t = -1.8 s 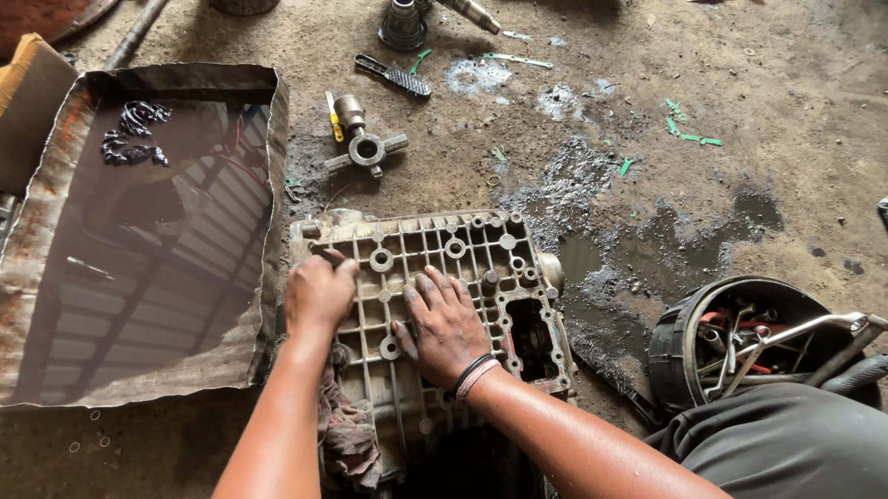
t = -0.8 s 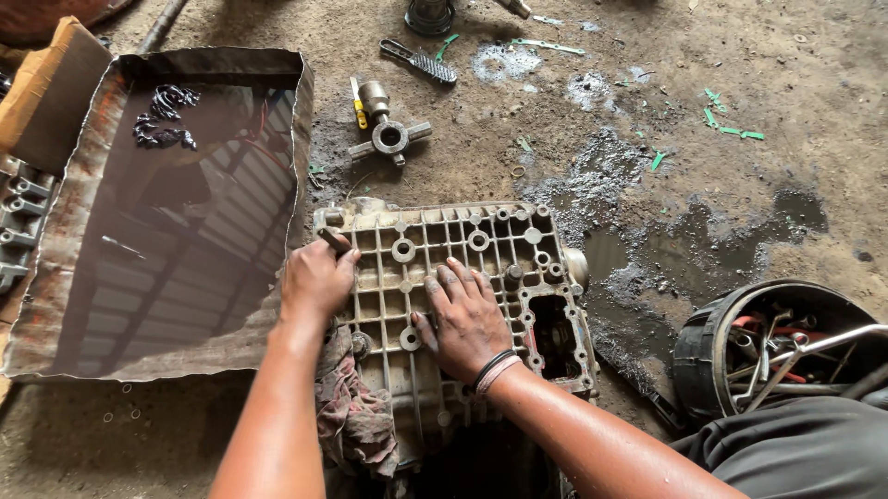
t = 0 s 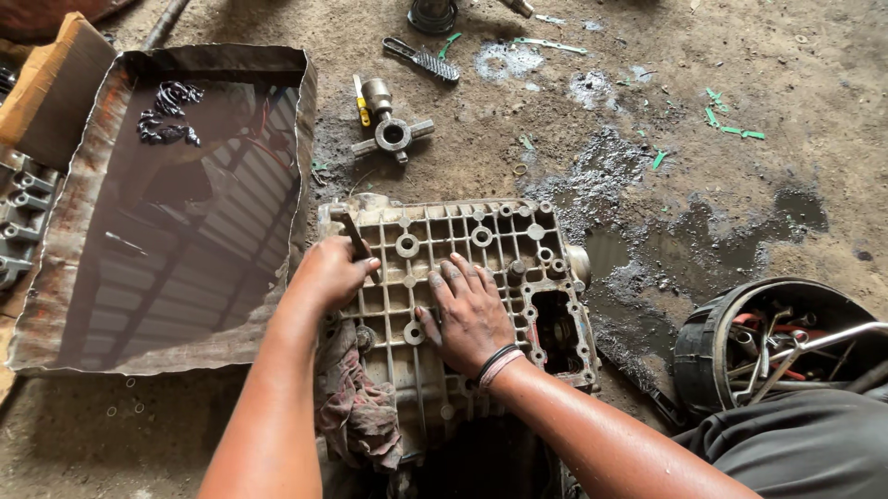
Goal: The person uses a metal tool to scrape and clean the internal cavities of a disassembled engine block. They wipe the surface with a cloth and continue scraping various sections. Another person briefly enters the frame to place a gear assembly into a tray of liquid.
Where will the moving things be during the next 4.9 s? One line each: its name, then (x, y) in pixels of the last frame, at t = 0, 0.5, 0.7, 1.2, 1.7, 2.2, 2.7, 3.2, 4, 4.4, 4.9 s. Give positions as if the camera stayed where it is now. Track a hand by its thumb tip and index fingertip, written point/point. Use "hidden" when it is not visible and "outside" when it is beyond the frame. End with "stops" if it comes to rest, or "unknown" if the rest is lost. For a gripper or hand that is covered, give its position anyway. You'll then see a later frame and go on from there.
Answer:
thin dark metal scraper: (359, 247) (377, 240) (365, 225) (365, 227) (406, 241) (433, 244) (396, 239) (389, 252) (397, 248) (391, 229) (412, 205)
left hand: (373, 259)/(365, 257) (385, 251)/(376, 256) (378, 238)/(369, 241) (377, 252)/(374, 241) (409, 267)/(407, 258) (328, 285)/(331, 310) (340, 285)/(351, 314) (339, 284)/(349, 313) (340, 284)/(349, 311) (341, 283)/(353, 309) (346, 284)/(358, 308)
right hand: (420, 309)/(437, 270) (420, 308)/(437, 269) (420, 307)/(437, 270) (419, 293)/(436, 266) (406, 281)/(407, 257) (402, 259)/(402, 262) (382, 259)/(387, 255) (387, 268)/(391, 263) (391, 250)/(391, 248) (382, 245)/(386, 242) (389, 225)/(398, 235)

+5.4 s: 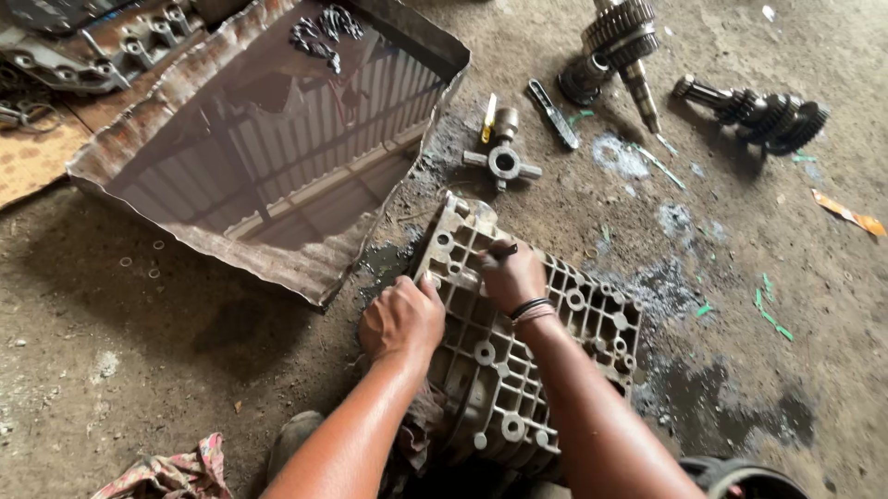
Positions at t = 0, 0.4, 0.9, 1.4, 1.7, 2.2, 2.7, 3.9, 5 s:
thin dark metal scraper: (502, 256) (501, 261) (494, 256) (472, 243) (491, 233) (470, 245) (468, 236) (468, 252) (472, 250)
right hand: (481, 252)/(484, 254) (481, 254)/(485, 259) (476, 257)/(480, 260) (464, 244)/(465, 246) (461, 248)/(457, 248) (458, 249)/(461, 248) (463, 246)/(462, 247) (458, 254)/(459, 258) (453, 256)/(452, 253)

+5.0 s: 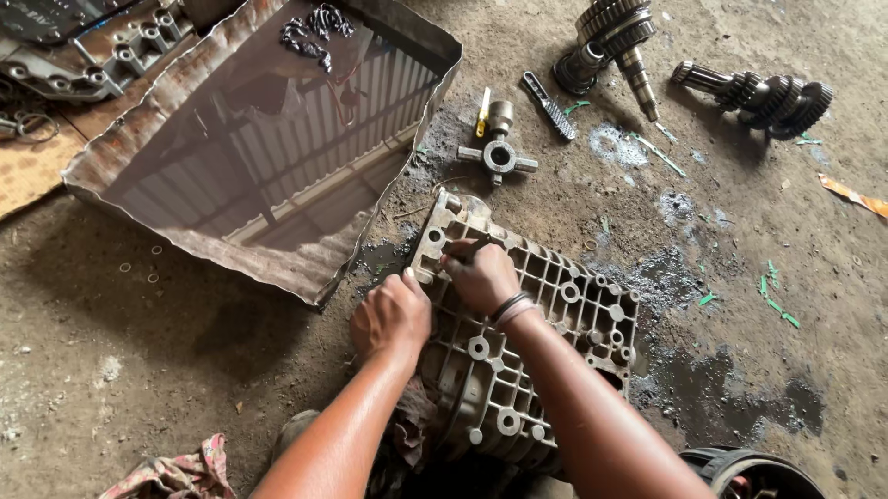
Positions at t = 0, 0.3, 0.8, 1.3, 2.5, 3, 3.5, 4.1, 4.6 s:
thin dark metal scraper: (469, 249) (452, 249) (455, 258) (462, 248) (422, 239) (414, 241) (422, 248) (446, 275) (463, 274)
left hand: (405, 272)/(417, 310) (402, 269)/(417, 303) (402, 270)/(413, 301) (402, 271)/(417, 305) (413, 283)/(403, 283) (411, 283)/(414, 300) (395, 278)/(409, 291) (407, 277)/(425, 306) (413, 276)/(426, 303)
right hand: (450, 256)/(448, 252) (435, 255)/(437, 259) (436, 259)/(438, 264) (436, 257)/(439, 258) (427, 254)/(433, 253) (424, 253)/(435, 255) (426, 255)/(429, 255) (438, 269)/(444, 278) (448, 270)/(452, 273)

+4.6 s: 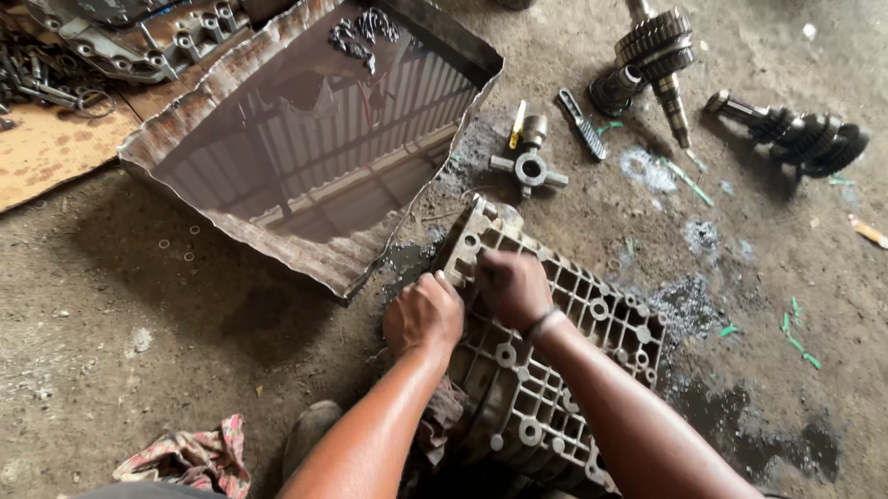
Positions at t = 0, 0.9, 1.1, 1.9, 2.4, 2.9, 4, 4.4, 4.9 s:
thin dark metal scraper: (487, 273) (484, 248) (484, 251) (479, 242) (477, 268) (477, 273) (554, 255) (596, 275) (626, 291)
left hand: (437, 270)/(447, 298) (432, 270)/(447, 299) (433, 270)/(446, 299) (427, 271)/(442, 305) (429, 271)/(443, 300) (430, 270)/(444, 303) (425, 268)/(437, 300) (439, 267)/(431, 301) (460, 275)/(436, 244)
right hand: (473, 267)/(476, 271) (464, 253)/(469, 258) (469, 261)/(473, 266) (461, 266)/(474, 268) (465, 269)/(467, 269) (462, 276)/(465, 277) (512, 250)/(506, 254) (568, 257)/(555, 273) (588, 282)/(586, 289)

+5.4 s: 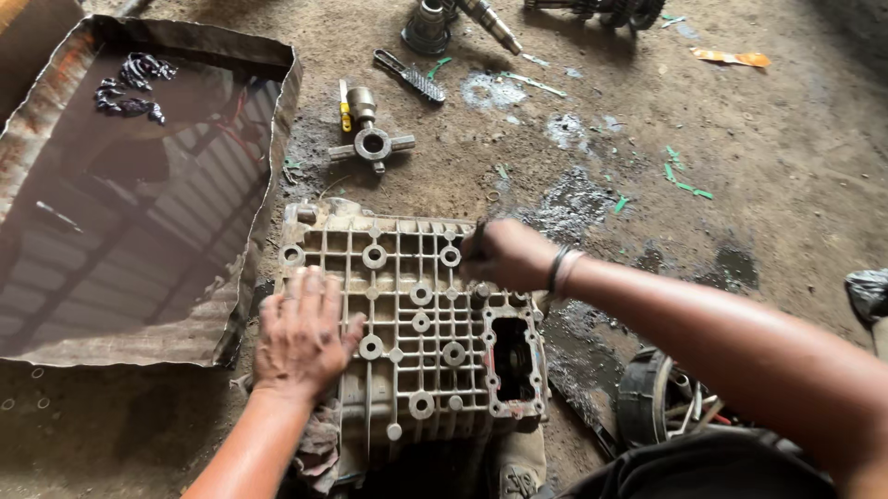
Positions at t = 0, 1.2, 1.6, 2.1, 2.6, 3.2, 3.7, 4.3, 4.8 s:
thin dark metal scraper: (479, 238) (449, 241) (437, 245) (447, 253) (439, 251) (438, 238) (437, 234) (442, 254) (444, 258)
left hand: (359, 316)/(329, 273) (379, 326)/(359, 274) stops
right hand: (460, 266)/(469, 271) (428, 253)/(436, 261) (426, 252)/(437, 264) (440, 261)/(450, 268) (440, 264)/(452, 268) (436, 257)/(449, 272) (445, 252)/(458, 268) (434, 254)/(449, 262) (435, 263)/(448, 270)

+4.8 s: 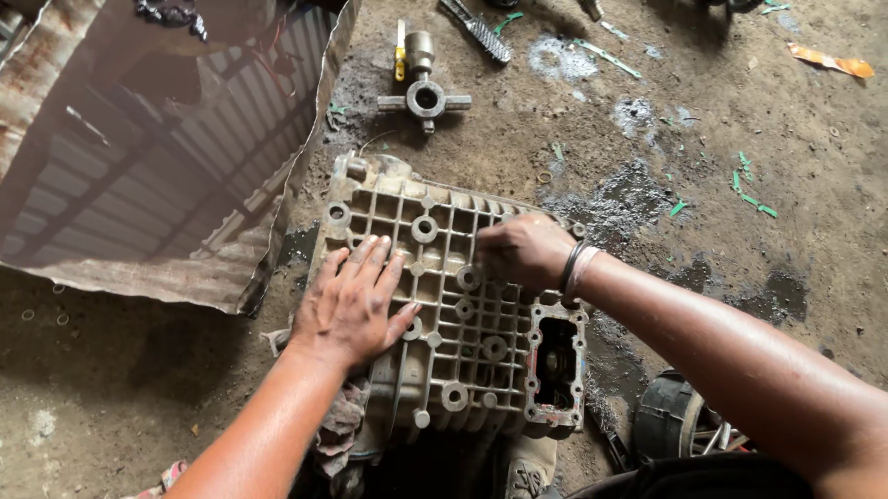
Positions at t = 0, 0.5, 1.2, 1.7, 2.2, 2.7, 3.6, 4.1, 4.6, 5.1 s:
thin dark metal scraper: (493, 247) (521, 225) (507, 240) (497, 269) (515, 209) (495, 238) (488, 225) (471, 233) (479, 235) (482, 224)
right hand: (482, 250)/(495, 260) (495, 241)/(491, 237) (488, 245)/(506, 251) (490, 256)/(500, 262) (491, 230)/(491, 236) (488, 248)/(497, 253) (476, 241)/(478, 249) (475, 244)/(472, 250) (482, 243)/(494, 253) (483, 237)/(500, 253)

